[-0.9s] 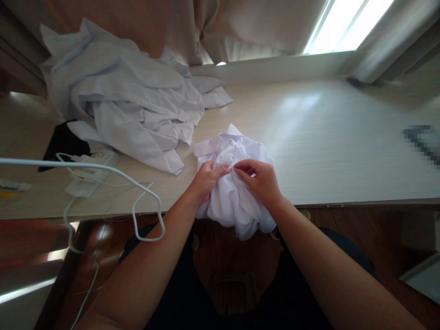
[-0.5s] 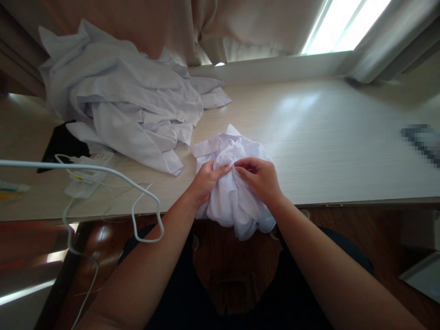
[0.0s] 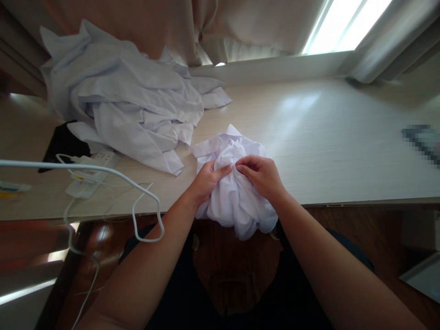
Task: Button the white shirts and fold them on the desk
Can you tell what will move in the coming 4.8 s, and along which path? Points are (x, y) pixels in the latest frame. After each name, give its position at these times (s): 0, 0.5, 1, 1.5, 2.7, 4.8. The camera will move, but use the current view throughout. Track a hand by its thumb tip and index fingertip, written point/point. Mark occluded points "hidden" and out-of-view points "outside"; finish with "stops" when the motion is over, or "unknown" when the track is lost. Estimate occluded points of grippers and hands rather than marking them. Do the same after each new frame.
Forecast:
right hand: (238, 169)/(236, 167) (239, 170)/(237, 167) (239, 168)/(237, 165) (238, 168)/(236, 165) (237, 168)/(235, 165) (240, 171)/(242, 173)

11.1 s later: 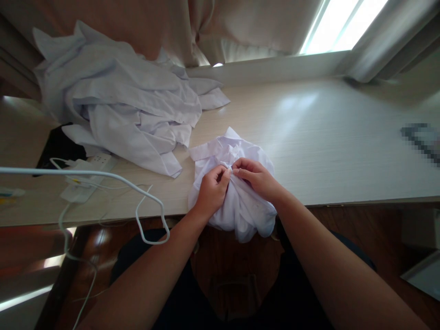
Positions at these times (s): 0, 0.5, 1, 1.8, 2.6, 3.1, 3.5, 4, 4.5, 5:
left hand: (232, 170)/(230, 181) (229, 169)/(228, 178) (228, 168)/(228, 176) (227, 168)/(232, 172) (216, 150)/(219, 157) (221, 159)/(216, 159) (232, 181)/(226, 178) (206, 148)/(207, 152) (217, 153)/(216, 153) (205, 147)/(204, 150)

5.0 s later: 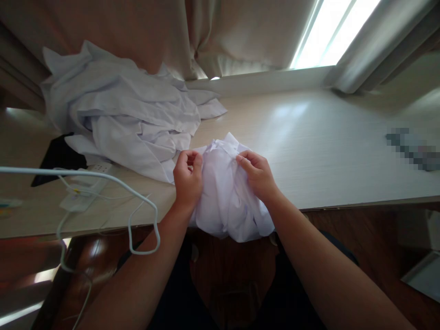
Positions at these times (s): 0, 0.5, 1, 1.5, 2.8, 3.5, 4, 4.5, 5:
white button-up shirt: (227, 191) (232, 190) (234, 192) (237, 193) (233, 193) (232, 193) (232, 193) (233, 193) (235, 194)
left hand: (204, 157)/(203, 158) (226, 168)/(221, 177) (229, 171)/(226, 178) (234, 169)/(231, 179) (235, 171)/(234, 176) (234, 171)/(231, 180) (234, 173)/(229, 181) (236, 172)/(229, 182) (237, 171)/(233, 180)
right hand: (237, 158)/(238, 166) (242, 162)/(244, 167) (264, 181)/(264, 179) (262, 196)/(264, 193) (241, 176)/(238, 175) (240, 175)/(236, 174) (240, 174)/(236, 175) (243, 174)/(238, 176) (244, 178)/(238, 174)

